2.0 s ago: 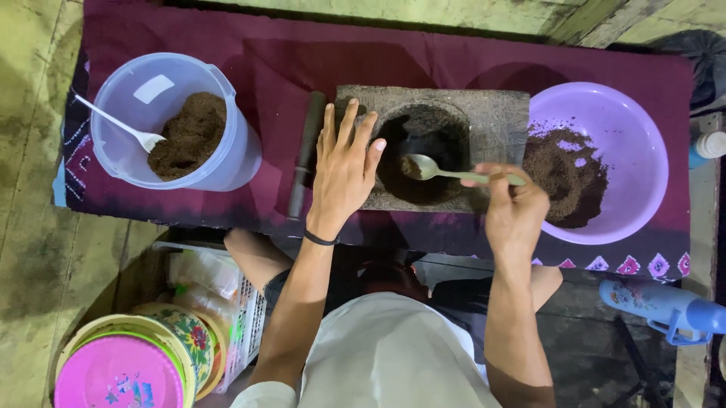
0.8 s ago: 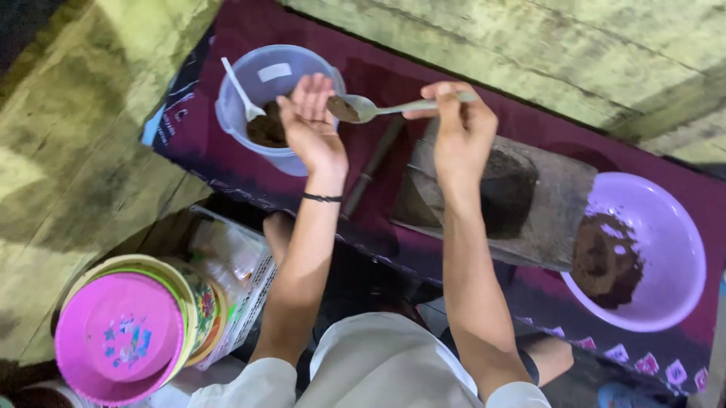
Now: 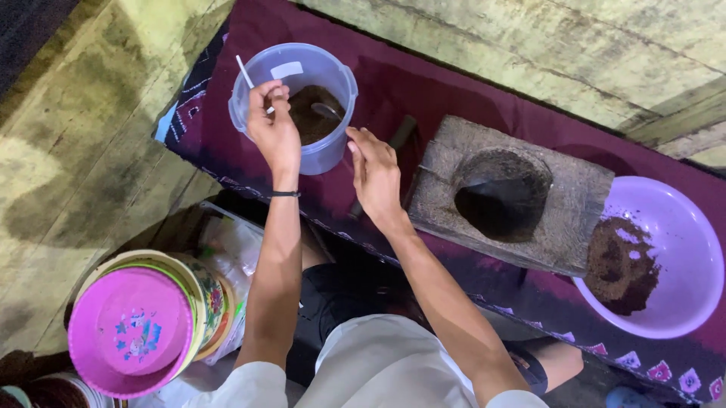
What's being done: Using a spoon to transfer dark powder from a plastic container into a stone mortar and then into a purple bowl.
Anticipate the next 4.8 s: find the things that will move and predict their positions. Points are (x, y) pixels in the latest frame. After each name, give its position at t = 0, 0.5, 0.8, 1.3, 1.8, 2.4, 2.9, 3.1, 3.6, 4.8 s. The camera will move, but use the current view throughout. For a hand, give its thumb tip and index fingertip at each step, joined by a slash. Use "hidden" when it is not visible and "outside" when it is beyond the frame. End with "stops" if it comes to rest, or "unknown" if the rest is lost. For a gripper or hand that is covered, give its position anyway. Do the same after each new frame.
metal spoon: (344, 122) (351, 119) (352, 117) (368, 123) (565, 193) (489, 171) (518, 164) (532, 170) (553, 195) (519, 219)
left hand: (276, 95)/(280, 84) (284, 93)/(289, 83) (296, 93)/(300, 86) (297, 92)/(301, 85) (434, 154)/(433, 132) (445, 168)/(447, 128) (444, 171)/(447, 131) (444, 172)/(447, 134) (449, 174)/(449, 135) (452, 173)/(449, 135)
right hand: (353, 145)/(347, 133) (362, 151)/(356, 137) (362, 154)/(357, 136) (377, 159)/(371, 141) (608, 192)/(586, 193) (476, 172)/(474, 171) (519, 169)/(514, 162) (543, 173)/(535, 168) (572, 181)/(572, 195) (511, 220)/(501, 210)

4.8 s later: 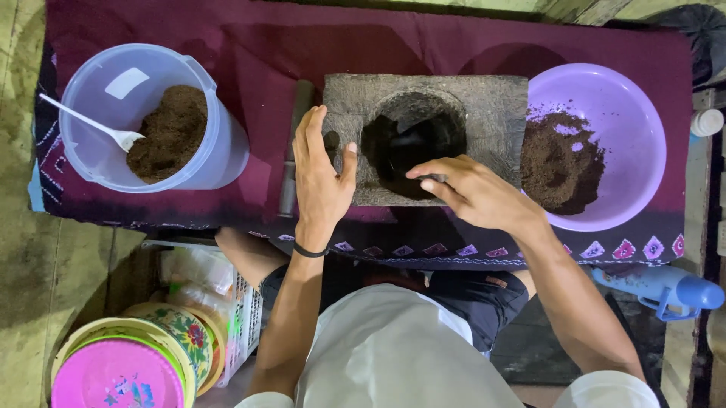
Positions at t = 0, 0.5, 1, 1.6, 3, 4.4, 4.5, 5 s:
metal spoon: (429, 177) (444, 170) (444, 154) (434, 153) (451, 154) (205, 129) (202, 128) (218, 132)
left hand: (348, 146)/(323, 105) (348, 146)/(324, 106) (349, 145)/(324, 107) (349, 146)/(326, 107) (352, 121)/(339, 101) (96, 146)/(87, 133) (108, 142)/(101, 131) (137, 140)/(131, 131)
right hand: (420, 182)/(409, 172) (447, 161)/(444, 171) (442, 152)/(445, 157) (452, 162)/(441, 156) (492, 148)/(468, 142) (227, 136)/(225, 130) (224, 134)/(225, 130) (240, 151)/(248, 144)

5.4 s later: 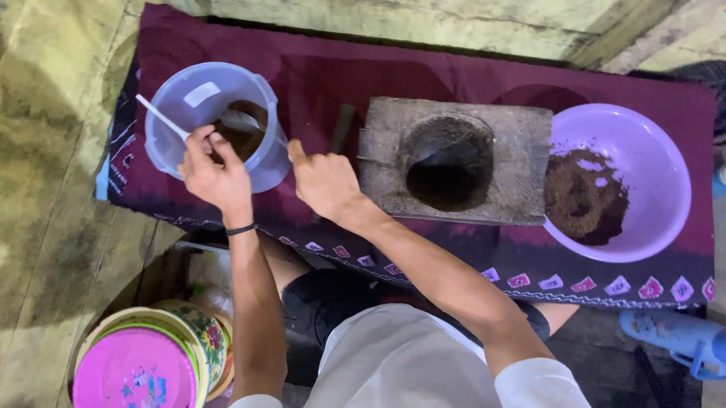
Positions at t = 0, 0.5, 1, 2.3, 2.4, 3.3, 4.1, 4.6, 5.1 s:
metal spoon: (272, 136) (272, 138) (416, 131) (454, 155) (453, 166) (449, 166) (456, 178) (456, 182) (457, 186)
left hand: (215, 136)/(212, 129) (214, 137)/(213, 129) (220, 140)/(214, 127) (401, 156)/(371, 118) stops
right hand: (304, 166)/(296, 147) (304, 175)/(296, 153) (443, 158)/(433, 149) (456, 174)/(446, 167) (456, 181)/(446, 175) (439, 174)/(434, 168) (460, 176)/(451, 183) (462, 173)/(451, 181) (458, 187)/(456, 193)

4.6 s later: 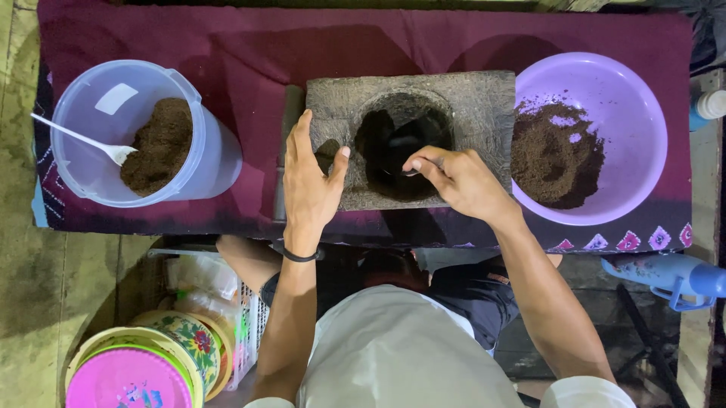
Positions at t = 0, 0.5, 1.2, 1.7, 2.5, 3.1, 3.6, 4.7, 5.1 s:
metal spoon: (412, 171) (413, 176) (425, 164) (426, 151) (427, 136) (323, 151) (151, 166) (439, 159) (409, 177)
left hand: (343, 149)/(309, 109) (344, 149)/(309, 111) (343, 151)/(308, 111) (343, 151)/(308, 111) (344, 151)/(307, 111) (230, 111)/(253, 87) (56, 150)/(85, 116) (314, 157)/(309, 137) (326, 155)/(315, 133)
right hand: (417, 160)/(407, 170) (413, 178)/(413, 182) (446, 180)/(432, 170) (457, 167)/(439, 157) (464, 158)/(447, 151) (370, 173)/(350, 163) (201, 168)/(174, 172) (463, 172)/(448, 165) (425, 177)/(415, 181)

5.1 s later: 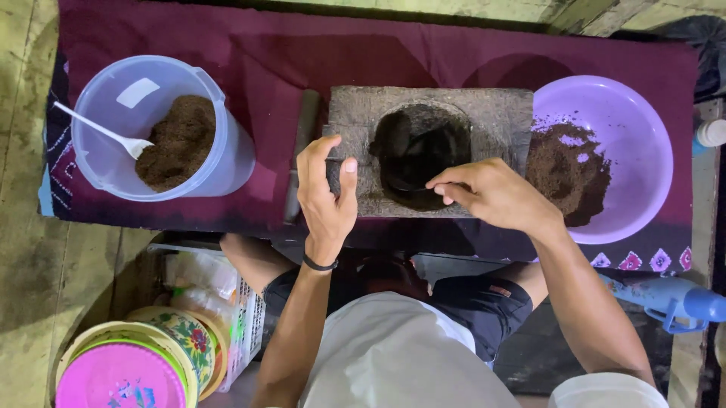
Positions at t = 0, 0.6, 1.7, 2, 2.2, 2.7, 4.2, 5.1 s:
metal spoon: (427, 187) (443, 162) (447, 129) (407, 131) (324, 137) (217, 144) (443, 154) (444, 173)
left hand: (349, 161)/(339, 139) (350, 159)/(341, 140) (345, 161)/(339, 143) (284, 136)/(300, 119) (223, 120)/(242, 97) (83, 152)/(83, 135) (351, 151)/(334, 127) (350, 151)/(338, 131)
right hand: (442, 187)/(431, 191) (464, 160)/(460, 160) (486, 139)/(474, 131) (452, 138)/(438, 129) (368, 140)/(353, 134) (243, 146)/(237, 148) (472, 156)/(461, 149) (480, 172)/(466, 174)

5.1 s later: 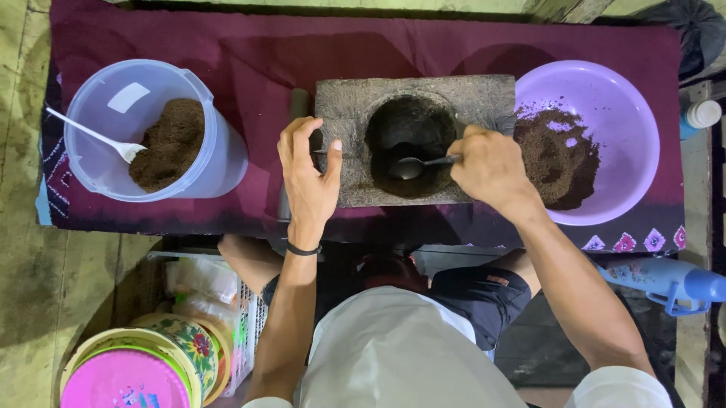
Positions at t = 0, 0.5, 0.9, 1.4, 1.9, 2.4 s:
metal spoon: (431, 162) (426, 167) (405, 157) (267, 131) (201, 137) (224, 130)
left hand: (335, 141)/(322, 122) (332, 142)/(321, 122) (319, 142)/(315, 124) (160, 145)/(182, 116) (110, 130)/(87, 121) (111, 144)/(91, 130)
right hand: (467, 159)/(453, 161) (468, 151)/(449, 154) (447, 143)/(434, 142) (307, 113)/(296, 111) (243, 160)/(228, 132) (266, 150)/(255, 148)

